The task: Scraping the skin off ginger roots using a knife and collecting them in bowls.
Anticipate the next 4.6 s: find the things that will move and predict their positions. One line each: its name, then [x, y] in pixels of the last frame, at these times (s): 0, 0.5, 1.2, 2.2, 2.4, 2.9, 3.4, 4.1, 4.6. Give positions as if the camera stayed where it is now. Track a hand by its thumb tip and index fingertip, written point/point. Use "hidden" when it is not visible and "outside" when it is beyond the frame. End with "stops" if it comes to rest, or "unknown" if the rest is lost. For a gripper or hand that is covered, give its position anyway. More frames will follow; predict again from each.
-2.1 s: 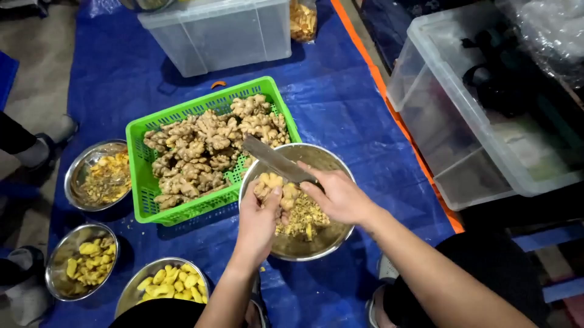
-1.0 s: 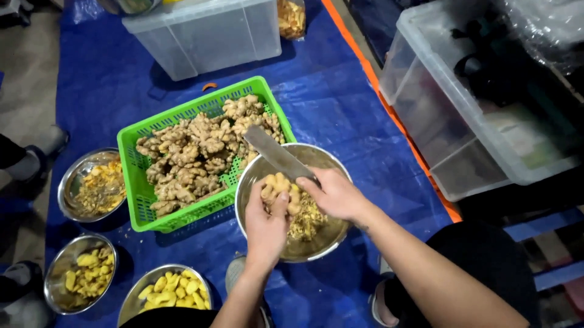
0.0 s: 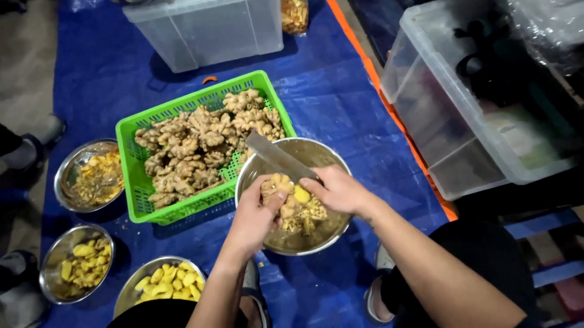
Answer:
long steel knife: [287, 163] [290, 165] [297, 149] [288, 154] [288, 148] [288, 157] [304, 196] [304, 207] [308, 209]
knobby ginger root: [284, 194] [284, 194] [289, 199] [280, 195] [279, 195] [263, 189] [278, 201] [265, 204] [261, 207]
left hand: [282, 190]/[284, 178] [279, 191]/[282, 180] [282, 197]/[284, 185] [270, 192]/[266, 186] [273, 190]/[267, 183] [252, 186]/[247, 180] [275, 204]/[269, 199] [244, 195]/[252, 199] [236, 196]/[250, 197]
right hand: [303, 181]/[308, 188] [307, 178]/[313, 196] [310, 166]/[320, 177] [300, 177]/[313, 197] [294, 170]/[307, 189] [297, 184]/[299, 173] [307, 207]/[305, 199] [309, 198]/[302, 184] [333, 238]/[321, 199]

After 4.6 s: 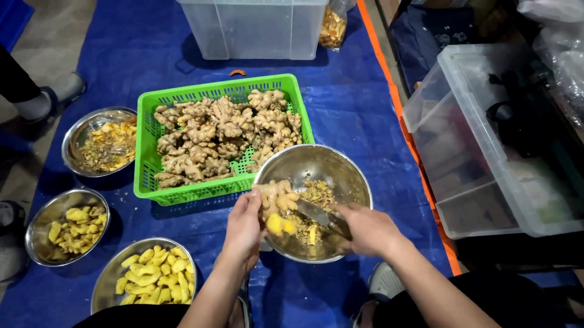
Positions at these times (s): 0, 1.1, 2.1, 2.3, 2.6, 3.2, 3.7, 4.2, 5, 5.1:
long steel knife: [321, 217] [309, 164] [314, 172] [311, 175] [311, 173] [319, 173] [324, 184] [325, 210] [340, 186] [341, 187]
knobby ginger root: [277, 205] [272, 190] [288, 174] [286, 170] [287, 165] [298, 173] [304, 185] [310, 188] [327, 230] [327, 230]
left hand: [256, 189]/[268, 193] [256, 171]/[270, 179] [294, 184]/[273, 169] [294, 179]/[281, 174] [295, 178]/[281, 170] [303, 187]/[296, 180] [307, 200]/[303, 189] [307, 198]/[309, 186] [298, 230]/[307, 222] [294, 217]/[298, 206]
right hand: [342, 251]/[335, 210] [332, 213]/[335, 199] [323, 216]/[323, 181] [320, 220]/[319, 184] [322, 221]/[321, 187] [329, 216]/[332, 183] [333, 220]/[335, 197] [328, 226]/[322, 203] [354, 221]/[358, 200] [358, 221]/[362, 200]

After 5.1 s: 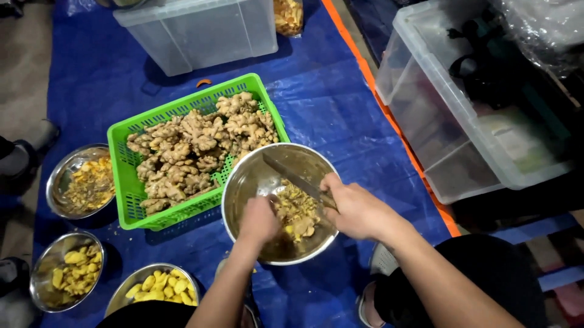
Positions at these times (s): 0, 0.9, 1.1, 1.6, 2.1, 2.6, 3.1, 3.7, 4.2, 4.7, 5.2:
long steel knife: [302, 184] [257, 146] [252, 151] [228, 170] [251, 165] [247, 180] [243, 189] [271, 199] [252, 192] [258, 185] [260, 188]
small ginger piece: hidden hidden [264, 201] [253, 206] hidden hidden hidden hidden hidden hidden hidden
left hand: [274, 219]/[278, 207] [271, 205]/[272, 206] [265, 207]/[266, 202] [266, 203]/[265, 205] [282, 225]/[281, 204] [303, 233]/[312, 189] [312, 240]/[318, 186] [314, 237]/[318, 184] [309, 237]/[309, 182] [305, 236]/[295, 182] [309, 238]/[297, 174]
right hand: [323, 215]/[326, 193] [314, 205]/[296, 145] [308, 216]/[304, 126] [291, 222]/[294, 136] [295, 206]/[307, 126] [298, 213]/[307, 142] [299, 216]/[312, 139] [308, 215]/[313, 142] [316, 210]/[313, 145] [318, 206]/[316, 140] [329, 210]/[313, 145]

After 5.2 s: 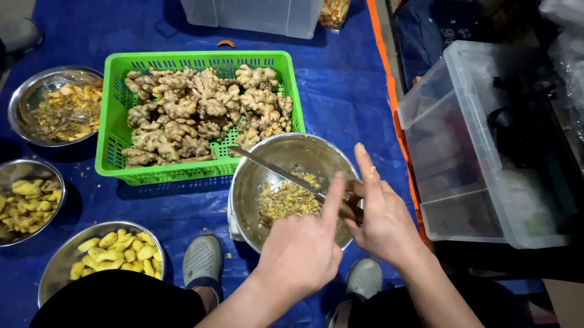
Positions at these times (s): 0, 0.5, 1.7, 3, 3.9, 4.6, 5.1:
long steel knife: [287, 176] [287, 177] [296, 170] [294, 170] [296, 172] [297, 156] [292, 152]
left hand: [332, 245]/[340, 174] [331, 242]/[336, 180] [280, 200]/[277, 193] [280, 207]/[272, 204] [283, 196]/[274, 192] [281, 195]/[271, 187] [290, 187]/[279, 185]
right hand: [352, 220]/[364, 149] [349, 220]/[357, 150] [311, 213]/[313, 207] [306, 206]/[299, 207] [303, 212]/[297, 203] [306, 191]/[300, 182] [309, 190]/[304, 180]

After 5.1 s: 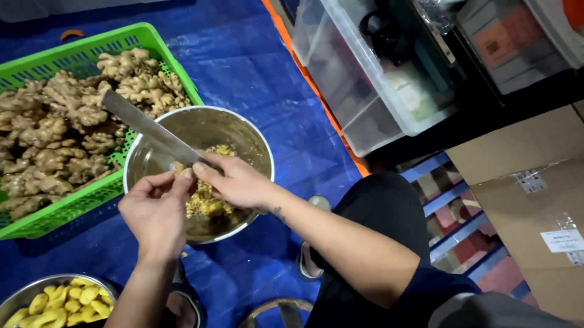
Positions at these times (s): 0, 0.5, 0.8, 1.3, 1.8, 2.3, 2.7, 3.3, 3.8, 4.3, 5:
long steel knife: [164, 137] [168, 140] [163, 139] [168, 123] [139, 96] [166, 82] [147, 104] [162, 100] [161, 77] [161, 67] [145, 89]
small ginger piece: [182, 170] [185, 168] [180, 171] [180, 159] [159, 131] [174, 124] [165, 134] [172, 138] [168, 121] [161, 100] [160, 120]
left hand: [187, 171]/[176, 175] [187, 170]/[175, 175] [183, 166]/[173, 172] [178, 159]/[170, 164] [154, 125]/[146, 131] [170, 125]/[158, 127] [162, 135]/[154, 138] [165, 139]/[157, 144] [160, 122]/[152, 118] [152, 104]/[145, 101] [168, 120]/[152, 118]
right hand: [196, 168]/[197, 159] [206, 163]/[200, 163] [196, 163]/[191, 151] [201, 157]/[189, 155] [173, 132]/[169, 138] [193, 119]/[196, 141] [171, 135]/[181, 146] [191, 138]/[183, 148] [183, 119]/[183, 138] [179, 100]/[174, 116] [173, 119]/[171, 126]

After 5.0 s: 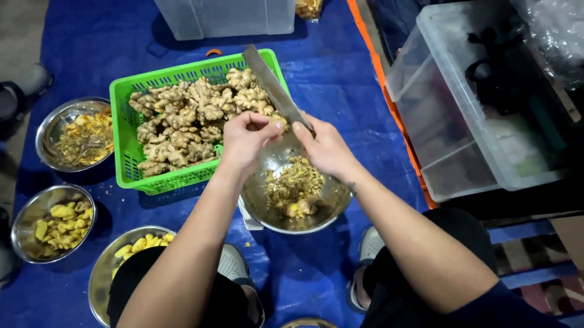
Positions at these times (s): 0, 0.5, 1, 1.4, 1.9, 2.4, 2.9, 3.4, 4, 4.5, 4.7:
long steel knife: [280, 96] [284, 101] [284, 113] [284, 118] [292, 119] [292, 116] [294, 119] [274, 136] [274, 133] [275, 130] [284, 118]
small ginger piece: [278, 122] [281, 130] [285, 139] [287, 146] [291, 147] [289, 143] [289, 147] [288, 149] [284, 154] [287, 154] [290, 148]
left hand: [285, 123]/[272, 119] [288, 129]/[275, 127] [295, 140]/[280, 138] [295, 151]/[285, 144] [295, 151]/[289, 143] [287, 149]/[281, 141] [293, 155]/[282, 151] [293, 163]/[279, 146] [291, 160]/[279, 146] [295, 162]/[282, 145] [291, 159]/[281, 141]
right hand: [293, 122]/[287, 128] [297, 132]/[289, 138] [298, 140]/[294, 133] [298, 144]/[294, 146] [305, 143]/[296, 141] [304, 141]/[298, 145] [316, 141]/[314, 178] [299, 159]/[293, 140] [291, 144]/[289, 138] [293, 147]/[293, 140] [305, 136]/[299, 155]

